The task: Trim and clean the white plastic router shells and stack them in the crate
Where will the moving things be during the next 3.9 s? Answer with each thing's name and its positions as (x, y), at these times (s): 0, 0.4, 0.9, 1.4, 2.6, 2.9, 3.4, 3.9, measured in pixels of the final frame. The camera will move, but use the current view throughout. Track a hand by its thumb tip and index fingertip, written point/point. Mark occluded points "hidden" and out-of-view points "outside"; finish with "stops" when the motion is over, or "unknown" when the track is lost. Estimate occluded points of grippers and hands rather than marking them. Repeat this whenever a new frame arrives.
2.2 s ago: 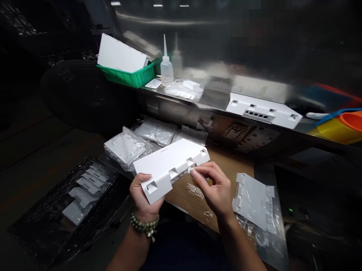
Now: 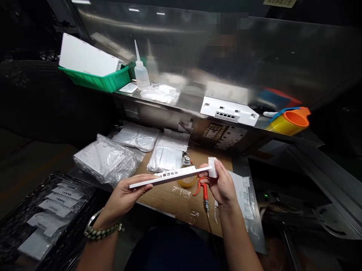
white plastic router shell: (169, 176) (173, 176) (171, 164) (164, 160) (152, 168) (151, 178) (163, 186) (161, 190)
small white wiping cloth: (212, 167) (215, 170) (219, 164) (156, 194) (199, 170) (207, 158) (199, 149) (165, 169)
left hand: (152, 186)/(148, 177) (130, 175)/(146, 180) (148, 159)/(158, 154) (152, 154)/(149, 143) (123, 166)/(133, 147) (121, 173)/(127, 155) (135, 184)/(132, 165) (165, 182)/(161, 164)
right hand: (216, 160)/(209, 163) (218, 162)/(209, 167) (217, 165)/(217, 162) (160, 195)/(155, 193) (202, 172)/(199, 169) (209, 158)/(206, 157) (202, 151)/(200, 151) (172, 172)/(168, 169)

